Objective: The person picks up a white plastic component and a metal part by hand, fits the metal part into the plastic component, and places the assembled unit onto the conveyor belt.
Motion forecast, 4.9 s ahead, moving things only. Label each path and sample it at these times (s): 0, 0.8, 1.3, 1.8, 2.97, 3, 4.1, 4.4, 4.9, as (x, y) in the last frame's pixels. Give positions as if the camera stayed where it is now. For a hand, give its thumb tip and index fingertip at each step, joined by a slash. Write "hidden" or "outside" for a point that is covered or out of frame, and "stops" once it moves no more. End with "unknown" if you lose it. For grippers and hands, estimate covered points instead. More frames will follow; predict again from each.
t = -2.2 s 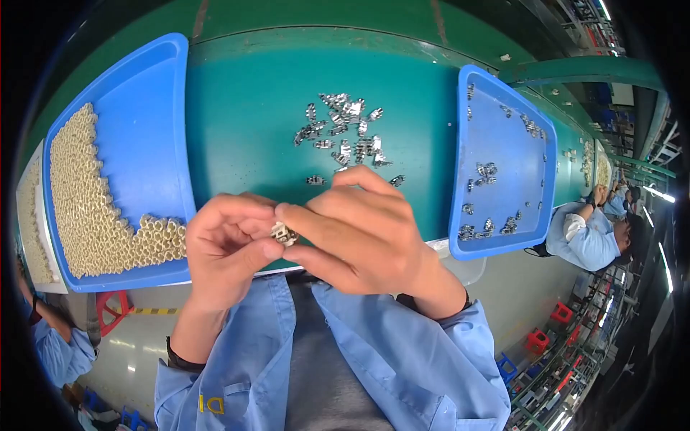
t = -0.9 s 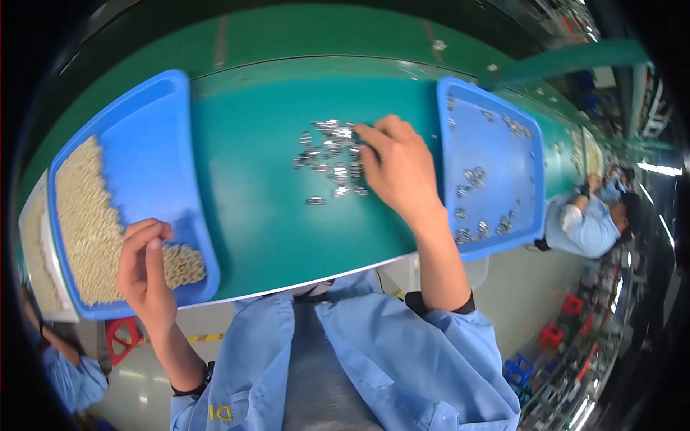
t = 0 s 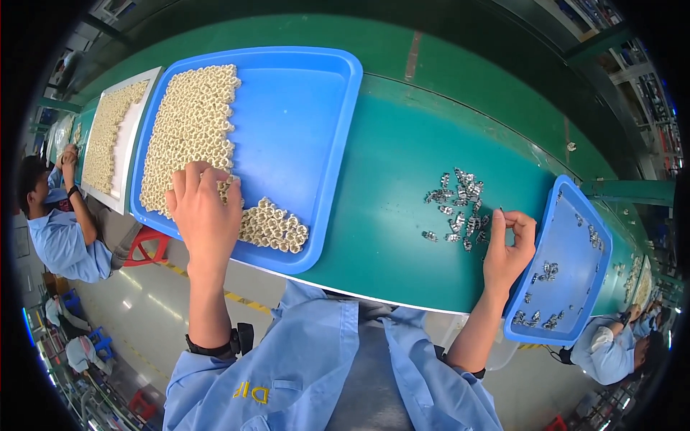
white plastic component: hidden (234, 182) (368, 221) (413, 256) (571, 154) (572, 149) (578, 162) stops
small metal part: hidden (491, 208) (408, 247) (406, 268) hidden hidden hidden hidden hidden
left hand: (232, 183)/(222, 179) (233, 187)/(225, 178) (346, 226)/(347, 209) (382, 255)/(380, 238) (385, 262)/(388, 237) (384, 263)/(389, 239) (328, 258)/(331, 242) (252, 232)/(247, 217) (244, 203)/(252, 188)
right hand: (500, 215)/(505, 210) (494, 215)/(497, 204) (417, 255)/(419, 239) (408, 276)/(419, 263) (556, 148)/(555, 142) (569, 140)/(567, 137) (478, 269)/(482, 259) stops

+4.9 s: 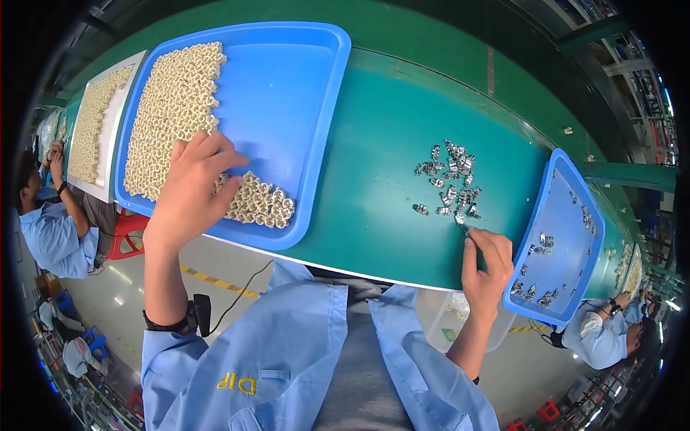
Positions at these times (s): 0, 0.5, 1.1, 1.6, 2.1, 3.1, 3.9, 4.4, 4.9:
white plastic component: hidden (251, 171) (249, 171) (251, 163) (324, 201) (358, 231) (370, 250) (373, 256) (375, 261)
small metal part: (467, 232) (464, 230) (464, 229) (464, 229) (413, 232) (381, 248) (387, 258) (382, 257) (391, 265)
left hand: (229, 178)/(237, 163) (246, 176)/(248, 169) (235, 182)/(249, 156) (242, 173)/(249, 162) (329, 207)/(328, 191) (363, 237)/(387, 195) (364, 239)/(387, 223) (361, 247)/(388, 230) (366, 252)/(393, 234)
right hand: (474, 242)/(473, 232) (470, 240)/(469, 231) (471, 237)/(471, 228) (471, 238)/(470, 227) (425, 236)/(426, 224) (397, 256)/(398, 241) (393, 267)/(401, 253) (404, 263)/(404, 264) (410, 268)/(408, 263)

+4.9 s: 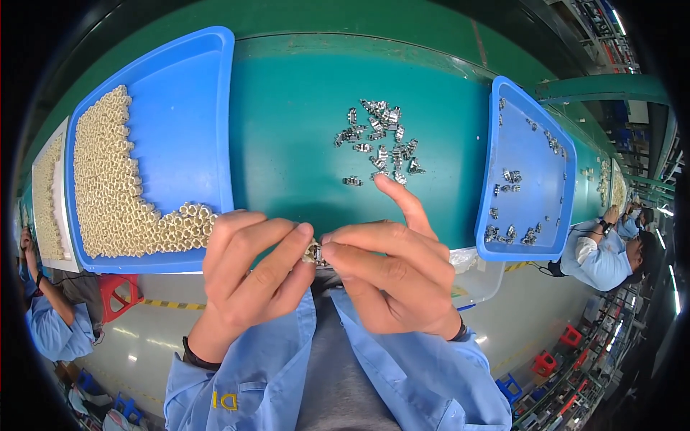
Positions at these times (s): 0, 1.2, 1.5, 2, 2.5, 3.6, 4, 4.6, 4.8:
white plastic component: (312, 253) (490, 41) (491, 49) (506, 58) stops
white plastic component: hidden hidden hidden hidden hidden (199, 195) (238, 199) (279, 227) (281, 231)
small metal part: hidden hidden hidden hidden hidden (407, 120) (410, 114) (325, 222) (299, 237)
left hand: (296, 247)/(306, 224) (259, 250)/(247, 218) (238, 250)/(226, 220) (215, 233)/(207, 215) (135, 202)/(127, 202) (196, 202)/(188, 191) (239, 207)/(234, 191) (287, 224)/(268, 206) (288, 225)/(269, 214)
right hand: (340, 254)/(327, 253) (483, 46)/(484, 40) (488, 50)/(493, 33) (422, 144)/(423, 132) (429, 141)/(434, 140) (425, 138)/(425, 130) (422, 123)/(423, 115) (337, 229)/(341, 212) (307, 251)/(305, 234)

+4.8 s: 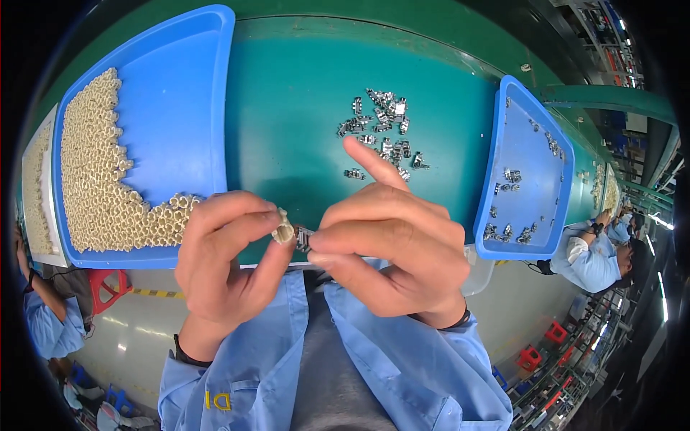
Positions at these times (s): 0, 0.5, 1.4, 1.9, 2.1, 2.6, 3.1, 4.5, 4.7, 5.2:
white plastic component: (282, 231) (293, 237) (286, 211) (325, 210) (327, 210) (289, 240) (248, 277) hidden (506, 46) (506, 46)
small metal part: (304, 239) (294, 248) (290, 215) (303, 221) (299, 222) (229, 275) (188, 318) hidden hidden hidden
white plastic component: hidden hidden hidden hidden hidden hidden hidden (132, 165) (137, 177) (160, 221)
left hand: (289, 223)/(271, 212) (285, 230)/(274, 220) (292, 217)/(277, 198) (299, 219)/(282, 202) (287, 227)/(267, 208) (226, 259)/(198, 246) (196, 281)/(158, 280) (135, 173)/(124, 174) (141, 175)/(126, 174) (168, 225)/(149, 222)
right hand: (312, 254)/(313, 238) (303, 258)/(303, 247) (302, 225)/(298, 209) (306, 239)/(300, 212) (300, 242)/(293, 211) (230, 281)/(218, 272) (182, 327)/(163, 315) (482, 28)/(491, 16) (451, 109)/(453, 89) (407, 147)/(413, 140)

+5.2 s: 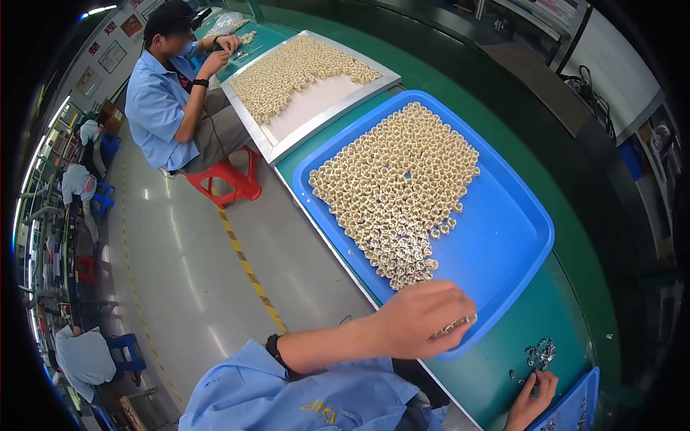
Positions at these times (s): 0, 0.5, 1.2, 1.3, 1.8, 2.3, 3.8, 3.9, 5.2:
white plastic component: (470, 319) (464, 409) (496, 410) (496, 415) (489, 414) (477, 418) (471, 413) (471, 413) (576, 360)
small metal part: hidden hidden hidden hidden hidden (538, 384) (465, 414) (464, 414) hidden
left hand: (463, 322)/(468, 313) (464, 411)/(475, 407) (496, 409)/(503, 403) (491, 414)/(498, 411) (490, 413)/(496, 412) (472, 415)/(483, 412) (444, 403)/(468, 391) (445, 402)/(468, 390) (464, 354)/(484, 346)
right hand: (533, 376)/(537, 374) (533, 385)/(539, 381) (533, 390)/(540, 383) (533, 389)/(539, 383) (540, 392)/(546, 385) (537, 391)/(543, 383) (457, 413)/(476, 424) (456, 413)/(476, 424) (578, 365)/(586, 355)

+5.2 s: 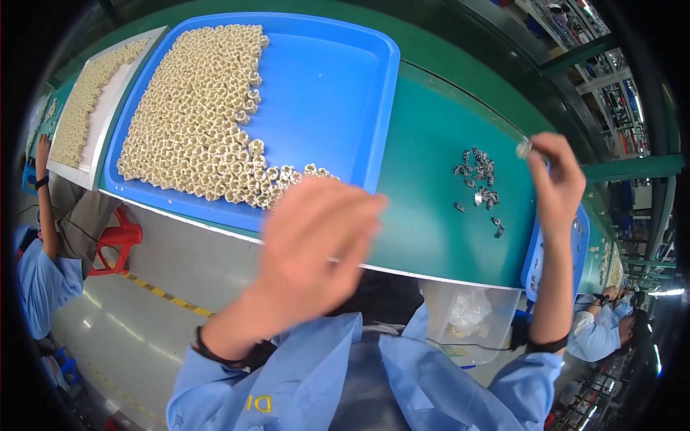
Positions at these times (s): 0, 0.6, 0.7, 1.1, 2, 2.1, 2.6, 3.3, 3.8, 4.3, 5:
white plastic component: (524, 149) (519, 107) (519, 108) (530, 116) hidden hidden hidden hidden hidden hidden hidden
white plastic component: hidden (252, 155) (250, 158) (264, 149) (347, 215) (360, 215) (412, 240) (390, 273) (393, 274) (420, 256) (514, 97)
small metal part: hidden hidden hidden hidden hidden hidden (471, 215) (419, 290) (409, 278) hidden hidden
left hand: (361, 217)/(377, 189) (234, 157)/(246, 144) (235, 158)/(243, 146) (243, 150)/(249, 136) (345, 226)/(351, 211) (355, 229)/(368, 208) (407, 256)/(419, 221) (370, 281)/(390, 246) (376, 283)/(394, 255) (413, 269)/(412, 242) (228, 116)/(233, 102)
right hand: (530, 156)/(532, 142) (521, 106)/(524, 103) (519, 108)/(524, 105) (498, 134)/(499, 123) (484, 146)/(486, 145) (485, 149)/(486, 149) (484, 221)/(484, 211) (423, 293)/(439, 289) (415, 284)/(424, 280) (424, 272)/(427, 244) (518, 96)/(522, 93)

